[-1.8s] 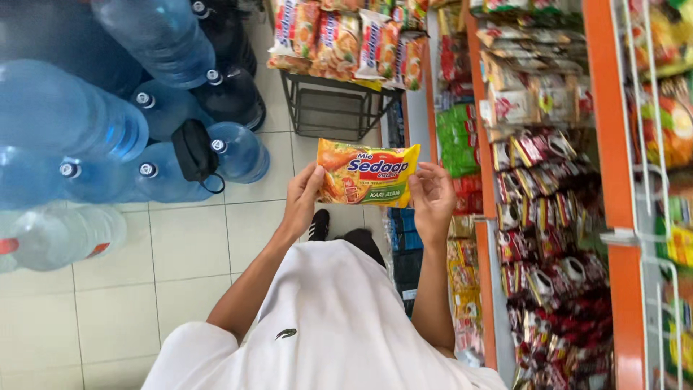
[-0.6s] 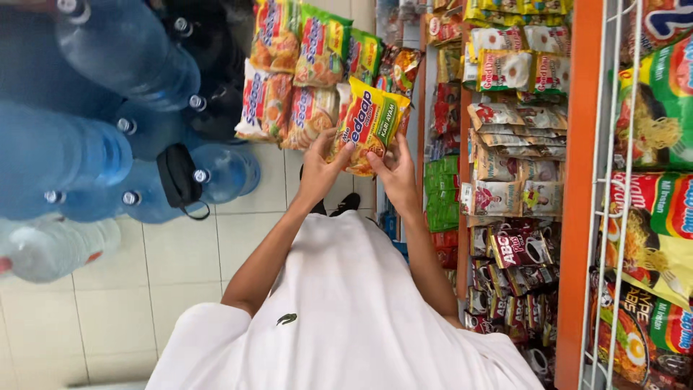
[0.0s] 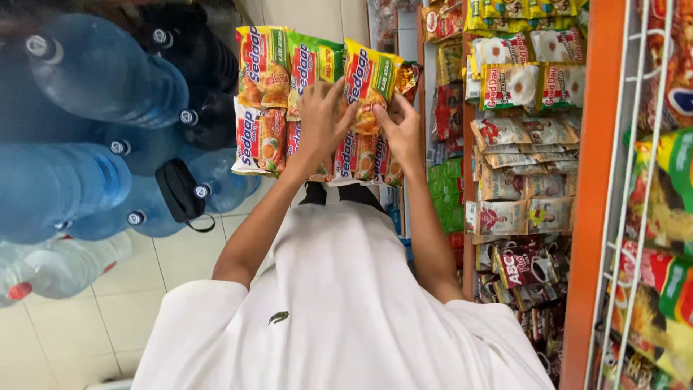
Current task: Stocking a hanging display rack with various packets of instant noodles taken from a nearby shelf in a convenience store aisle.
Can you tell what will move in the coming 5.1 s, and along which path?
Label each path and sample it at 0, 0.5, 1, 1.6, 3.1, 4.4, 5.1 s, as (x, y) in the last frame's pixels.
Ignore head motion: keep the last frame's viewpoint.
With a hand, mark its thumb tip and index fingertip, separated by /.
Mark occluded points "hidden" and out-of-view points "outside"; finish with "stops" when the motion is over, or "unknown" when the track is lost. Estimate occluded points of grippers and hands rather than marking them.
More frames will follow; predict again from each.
left hand: (355, 103)/(345, 80) (362, 95)/(346, 72) (363, 92)/(349, 56) (363, 95)/(349, 59) (371, 354)/(383, 344) outside outside
right hand: (367, 104)/(385, 88) (371, 94)/(376, 81) (369, 93)/(387, 80) (380, 85)/(399, 69) (408, 329)/(416, 320) outside outside

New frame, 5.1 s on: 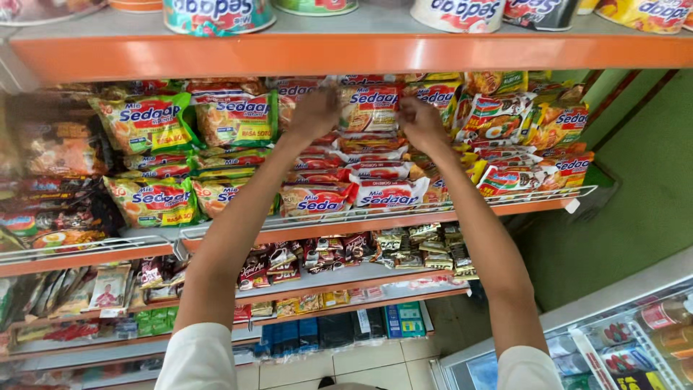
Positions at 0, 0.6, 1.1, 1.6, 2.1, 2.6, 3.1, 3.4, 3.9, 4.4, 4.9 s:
white and red Mie Sedaap noodle packet: (390, 194) (389, 193) (420, 164) (366, 273) outside outside outside outside outside outside outside
left hand: (344, 112)/(335, 114) (362, 194)/(361, 180) (395, 156)/(377, 117) (333, 278)/(329, 271) outside outside outside outside outside outside outside
right hand: (397, 120)/(396, 107) (417, 185)/(416, 182) (456, 146)/(452, 141) (391, 245)/(382, 235) (238, 357)/(232, 361) outside outside outside outside outside outside

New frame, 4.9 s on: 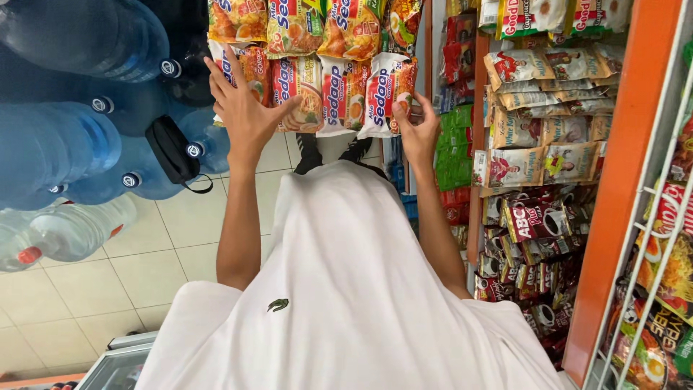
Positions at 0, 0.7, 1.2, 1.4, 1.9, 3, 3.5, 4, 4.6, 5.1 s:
left hand: (303, 94)/(226, 48) (299, 93)/(222, 47) (297, 93)/(223, 50) (296, 93)/(220, 50) (294, 90)/(215, 49) (401, 155)/(410, 148) (497, 320)/(512, 322) outside outside outside
right hand: (394, 105)/(409, 92) (398, 111)/(424, 91) (398, 98)/(411, 94) (398, 100)/(415, 92) (406, 106)/(429, 90) (472, 220)/(483, 214) (517, 384)/(534, 387) outside outside outside

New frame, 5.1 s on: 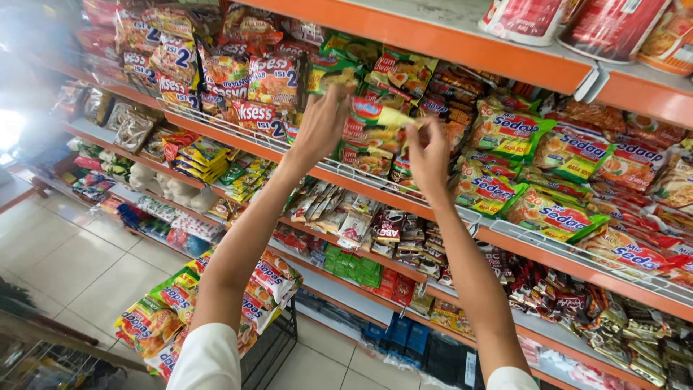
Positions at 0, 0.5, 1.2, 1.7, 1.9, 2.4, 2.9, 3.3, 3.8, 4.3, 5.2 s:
pale yellow Indomie Ayam Bawang noodle packet: (379, 117) (336, 203) (263, 258) (241, 249) (237, 251) (215, 286) (213, 295) stops
left hand: (351, 103)/(350, 98) (323, 217)/(324, 186) (258, 269)/(253, 261) (246, 251)/(227, 253) (239, 249)/(225, 255) (212, 283)/(193, 292) (209, 294)/(184, 302) (220, 289)/(224, 294) (310, 313)/(312, 310) (337, 387)/(333, 386) outside
right hand: (407, 128)/(404, 130) (336, 175)/(342, 171) (274, 264)/(276, 244) (249, 248)/(251, 241) (244, 248)/(249, 241) (223, 279)/(227, 272) (222, 292)/(222, 270) (247, 258)/(247, 256) (327, 286)/(325, 284) outside outside

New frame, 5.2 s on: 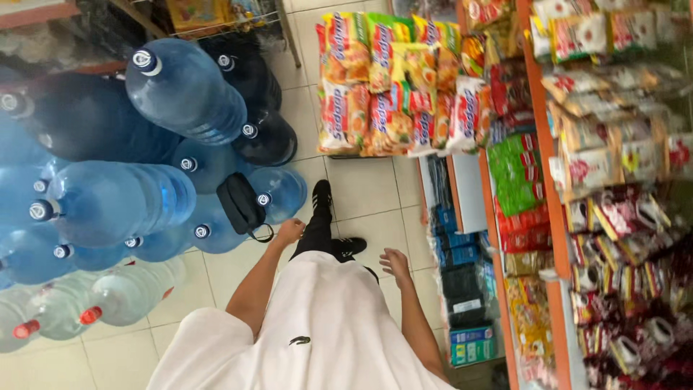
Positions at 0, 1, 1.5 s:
left hand: (313, 219)/(309, 221) (355, 225)/(358, 222) (378, 218)/(378, 214)
right hand: (385, 250)/(384, 248) (376, 235)/(376, 234) (387, 231)/(389, 228)

